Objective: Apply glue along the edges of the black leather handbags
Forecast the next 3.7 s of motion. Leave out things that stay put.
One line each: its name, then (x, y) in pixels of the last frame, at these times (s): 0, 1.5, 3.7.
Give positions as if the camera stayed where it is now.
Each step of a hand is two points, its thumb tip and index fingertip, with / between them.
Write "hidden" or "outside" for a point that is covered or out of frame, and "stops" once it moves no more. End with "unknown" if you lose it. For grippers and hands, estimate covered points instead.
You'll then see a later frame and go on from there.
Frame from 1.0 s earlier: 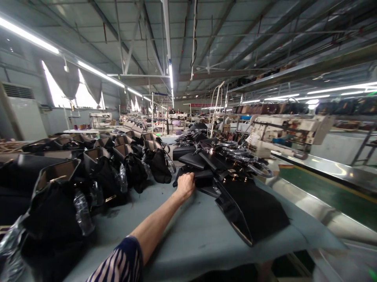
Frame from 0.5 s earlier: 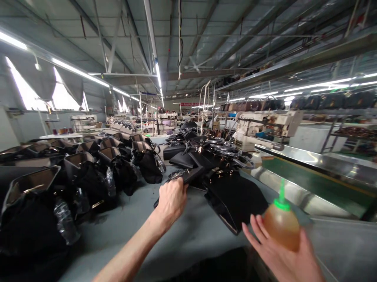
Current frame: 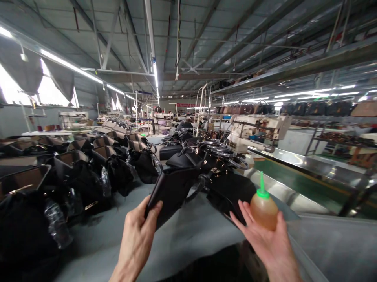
black leather handbag: (171, 193) (172, 221) (229, 256)
glue bottle with green nozzle: (264, 210) (228, 181) (252, 190)
left hand: (162, 201)/(162, 200) (169, 200)/(181, 206) outside/(227, 281)
right hand: (275, 207)/(253, 204) (236, 178)/(217, 178) (261, 182)/(233, 181)

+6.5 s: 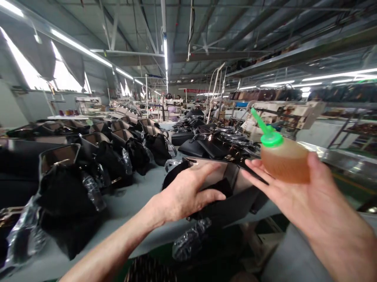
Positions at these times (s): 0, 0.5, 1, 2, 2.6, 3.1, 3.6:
black leather handbag: (215, 194) (215, 197) (221, 194) (205, 201) (213, 200) (213, 198) (188, 218)
glue bottle with green nozzle: (284, 159) (277, 156) (274, 155) (241, 148) (240, 151) (247, 151) (279, 210)
left hand: (221, 195)/(227, 170) (203, 183)/(221, 174) (221, 202)/(221, 183) (171, 173)/(167, 190) (196, 175)/(179, 171) (187, 173)/(185, 172) (192, 167)/(190, 165)
right hand: (304, 148)/(276, 147) (297, 145)/(268, 147) (294, 145)/(268, 145) (244, 136)/(232, 137) (245, 138)/(235, 136) (253, 138)/(244, 137) (296, 193)/(264, 191)

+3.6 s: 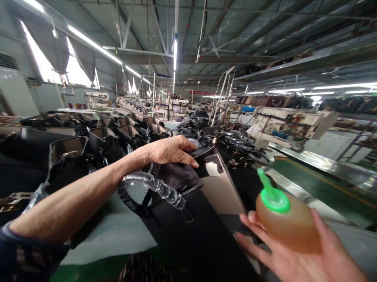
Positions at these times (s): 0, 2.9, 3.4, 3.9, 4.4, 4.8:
black leather handbag: (191, 219) outside stops
glue bottle with green nozzle: (286, 221) (278, 231) (276, 230) (275, 229) (278, 234) (279, 241)
left hand: (198, 168)/(195, 166) (187, 232)/(189, 235) (189, 224)/(191, 230) (190, 222)/(192, 227) (191, 221)/(191, 226) (190, 219)/(190, 222)
right hand: (306, 205)/(271, 199) (276, 236)/(275, 209) unknown

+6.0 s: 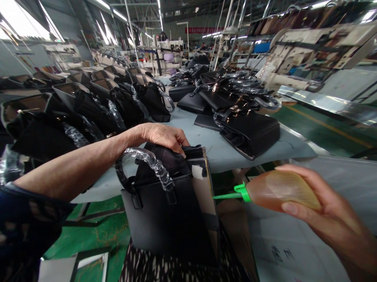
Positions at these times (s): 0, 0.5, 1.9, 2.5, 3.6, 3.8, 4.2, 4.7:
black leather handbag: (171, 205) (172, 201) (175, 169) (173, 125) (161, 148) (160, 150) (155, 154) (152, 159)
glue bottle with green nozzle: (281, 192) (285, 202) hidden (263, 157) (243, 147) (242, 149) (241, 151) (238, 156)
left hand: (185, 161)/(186, 163) (187, 157)/(186, 161) (187, 126)/(185, 131) (190, 92)/(189, 100) (161, 132)/(170, 123) (157, 138)/(170, 124) (148, 150)/(169, 130) (143, 156)/(167, 134)
right hand: (279, 197)/(278, 169) (284, 207)/(282, 179) unknown

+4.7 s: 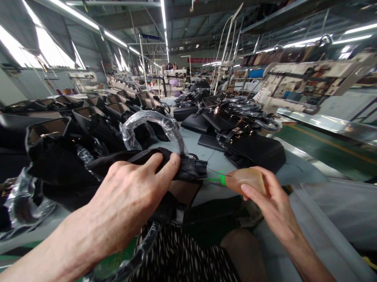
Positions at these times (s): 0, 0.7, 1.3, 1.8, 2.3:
black leather handbag: (160, 186) (157, 196) stops
glue bottle with green nozzle: (245, 182) (244, 185) (246, 190) (252, 192) (246, 191)
left hand: (152, 183)/(175, 160) (152, 199)/(174, 173) (156, 200)/(173, 177) (156, 201)/(173, 177) (154, 202)/(172, 179)
right hand: (244, 183)/(250, 170) (243, 187)/(249, 174) (245, 190)/(249, 179) (251, 189)/(249, 182) (246, 190)/(246, 182)

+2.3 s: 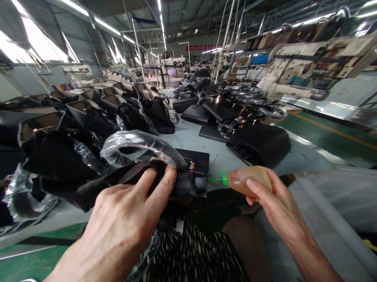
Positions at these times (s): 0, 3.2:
left hand: (153, 195)/(172, 171) (161, 194)/(172, 171)

